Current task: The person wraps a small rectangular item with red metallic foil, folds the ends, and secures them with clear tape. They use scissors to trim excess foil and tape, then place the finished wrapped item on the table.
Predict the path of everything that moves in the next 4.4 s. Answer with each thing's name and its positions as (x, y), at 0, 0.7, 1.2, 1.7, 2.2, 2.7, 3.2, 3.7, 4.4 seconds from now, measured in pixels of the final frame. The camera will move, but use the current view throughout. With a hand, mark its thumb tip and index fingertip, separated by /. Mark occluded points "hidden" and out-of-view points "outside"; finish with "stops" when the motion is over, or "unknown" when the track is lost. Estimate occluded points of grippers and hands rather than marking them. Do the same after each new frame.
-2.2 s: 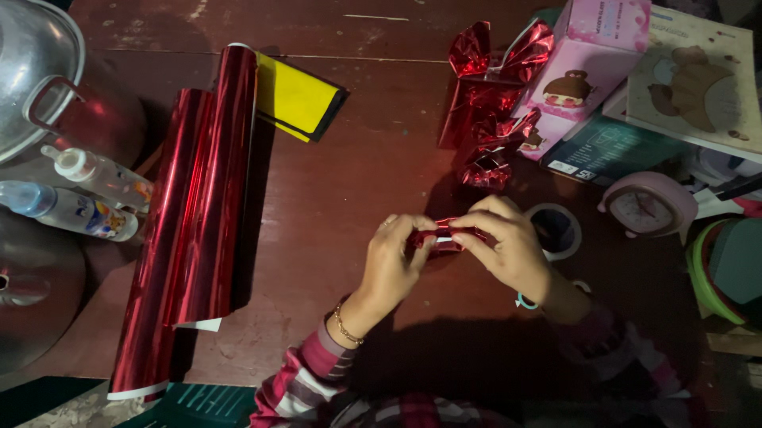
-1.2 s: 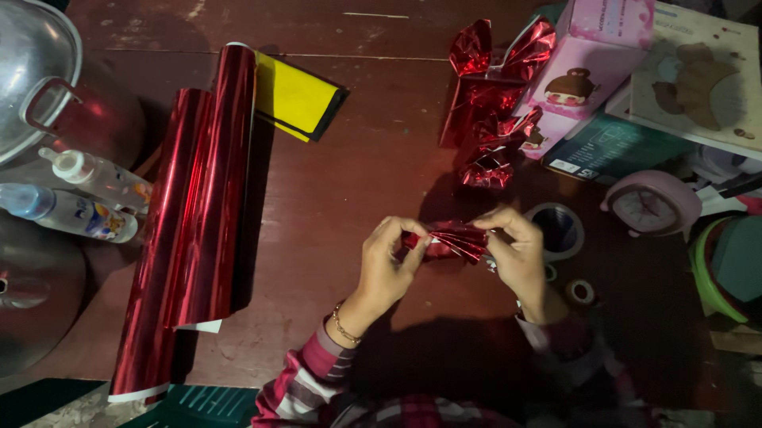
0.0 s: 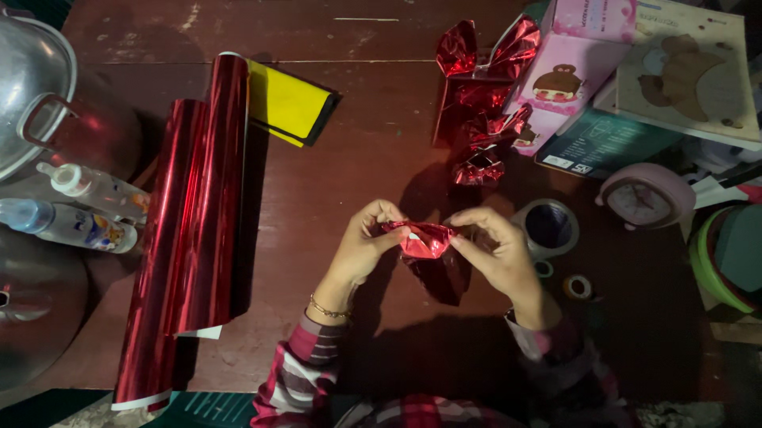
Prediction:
small gift wrapped in red foil with pleated top: (433, 257) (431, 238) (427, 241) (430, 246) (440, 243) (442, 241) (444, 241) (443, 239) (448, 244)
left hand: (409, 231)/(402, 223) (414, 242)/(425, 240) (423, 236)/(411, 226) (419, 227)/(412, 216) (422, 227)/(414, 219) (430, 240)/(421, 223) (417, 236)/(425, 229) (430, 252)/(423, 216) (442, 235)/(438, 225)

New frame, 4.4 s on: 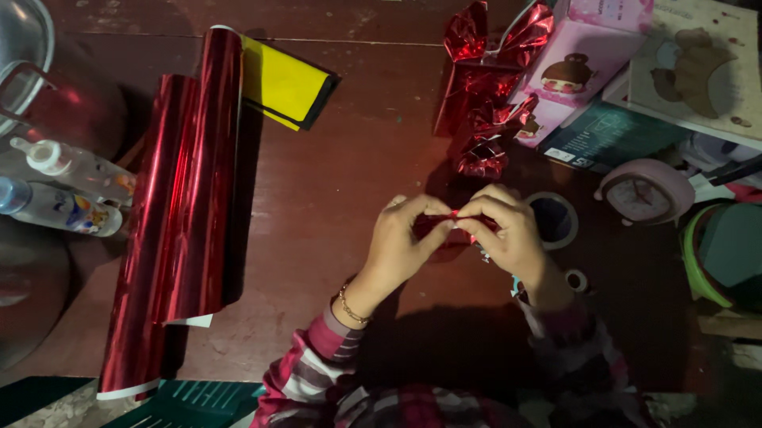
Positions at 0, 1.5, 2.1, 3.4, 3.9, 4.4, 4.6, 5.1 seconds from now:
left hand: (446, 224)/(443, 213) (438, 218)/(446, 218) (435, 214)/(447, 217) (426, 229)/(446, 232) (426, 235)/(454, 223) (453, 249)/(457, 227) (456, 248)/(457, 226) (449, 240)/(451, 220)
right hand: (460, 220)/(465, 214) (464, 218)/(459, 214) (465, 240)/(467, 219) (470, 236)/(470, 222) (474, 237)/(468, 224) (476, 229)/(468, 223) (471, 240)/(468, 226) (470, 237)/(472, 221)

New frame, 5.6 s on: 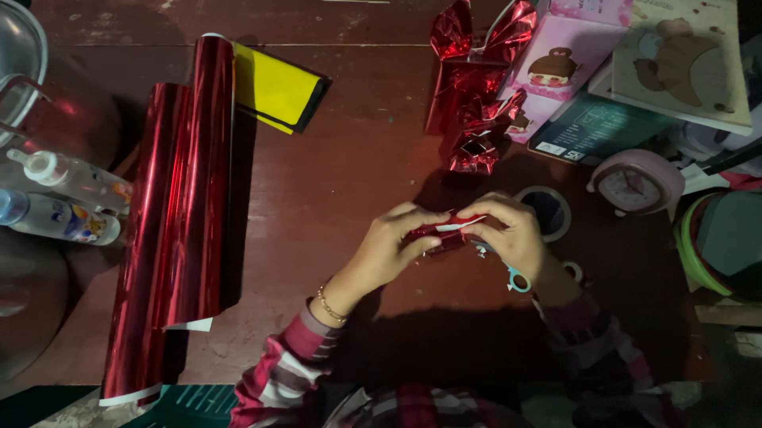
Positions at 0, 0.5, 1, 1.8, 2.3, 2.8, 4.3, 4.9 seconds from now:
left hand: (435, 244)/(443, 218) (425, 241)/(420, 201) (432, 240)/(438, 211) (426, 230)/(414, 207) (425, 228)/(424, 205) (424, 230)/(422, 211) (434, 231)/(431, 224) (446, 233)/(444, 226)
right hand: (464, 230)/(463, 214) (473, 228)/(471, 213) (462, 219)/(468, 213) (452, 229)/(448, 218) (442, 237)/(449, 224) (445, 227)/(448, 224) (458, 235)/(459, 217) (457, 233)/(459, 221)

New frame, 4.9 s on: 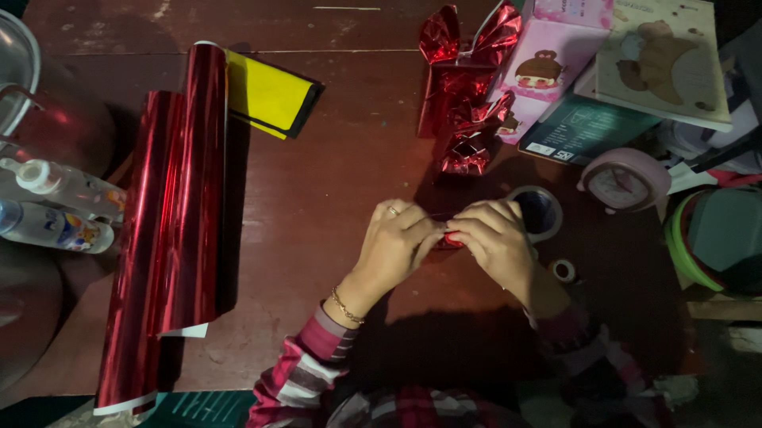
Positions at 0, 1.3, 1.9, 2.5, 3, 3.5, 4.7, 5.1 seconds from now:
small gift wrapped in red foil with pleated top: (446, 235) (442, 229) (439, 228) (435, 229) (440, 227) (437, 228) (422, 248) (412, 254)
left hand: (442, 235)/(439, 228) (430, 230)/(430, 226) (424, 233)/(441, 214) (422, 227)/(435, 215) (419, 231)/(443, 217) (426, 231)/(442, 218) (426, 225)/(430, 213) (411, 223)/(415, 218)
right hand: (452, 235)/(454, 223) (458, 233)/(473, 199) (458, 227)/(479, 208) (456, 226)/(478, 223) (455, 227)/(476, 208) (450, 230)/(455, 214) (448, 227)/(451, 220) (509, 249)/(510, 238)

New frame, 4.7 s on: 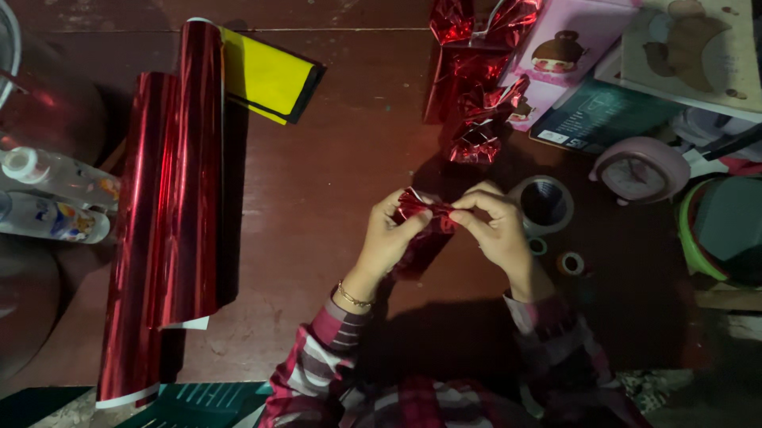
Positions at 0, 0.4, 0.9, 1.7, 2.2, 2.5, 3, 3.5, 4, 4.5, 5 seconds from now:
small gift wrapped in red foil with pleated top: (424, 235) (414, 242) (415, 248) (416, 267) (430, 262) (433, 269) (435, 264) (436, 264) (422, 273) stops
scissors with light blue handles: (532, 247) (532, 247) (514, 249) (489, 253) (495, 263) (495, 271) (499, 265) (512, 262) (510, 267) stops
left hand: (429, 212)/(433, 200) (413, 210)/(417, 204) (417, 218)/(424, 213) (433, 238)/(438, 232) (430, 261)/(438, 252) (426, 273)/(439, 264) (435, 267)/(448, 247) (428, 265)/(441, 249) (432, 254)/(441, 244) stops
right hand: (452, 214)/(455, 207) (514, 236)/(515, 225) (524, 266)/(533, 249) (506, 290)/(526, 260) (522, 292)/(540, 256) (515, 293)/(544, 261) (519, 290)/(547, 261) (529, 286)/(557, 248) (526, 310)/(540, 262) (528, 289)/(550, 261) (519, 308)/(545, 265)

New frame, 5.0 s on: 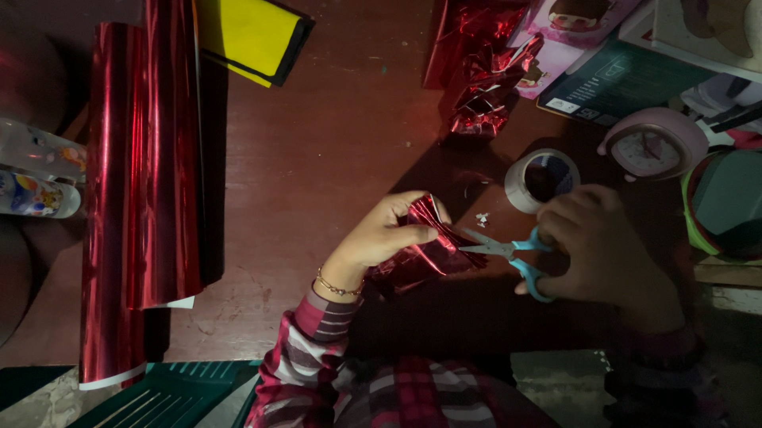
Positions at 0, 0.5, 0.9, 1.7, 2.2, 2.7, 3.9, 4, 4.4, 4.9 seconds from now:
small gift wrapped in red foil with pleated top: (420, 254) (423, 254) (429, 255) (433, 256) (433, 255) (437, 253) (447, 233) (447, 235) (429, 232) (419, 231)
scissors with light blue handles: (511, 250) (510, 248) (509, 245) (505, 239) (503, 235) (502, 235) (499, 228) stops
left hand: (435, 233)/(445, 223) (438, 236)/(448, 226) (444, 234)/(455, 223) (448, 230)/(458, 216) (447, 228)/(457, 217) (452, 230)/(461, 214) (435, 236)/(438, 223) (433, 238)/(438, 223) (428, 237)/(431, 217) (423, 237)/(420, 208)
right hand: (520, 290)/(550, 245) (513, 286)/(551, 247) (520, 263)/(556, 246) (519, 266)/(548, 243) (514, 262)/(547, 241) (512, 267)/(548, 248) (499, 235)/(509, 222) (499, 235)/(505, 216) (451, 240)/(451, 228) (447, 241)/(435, 227)

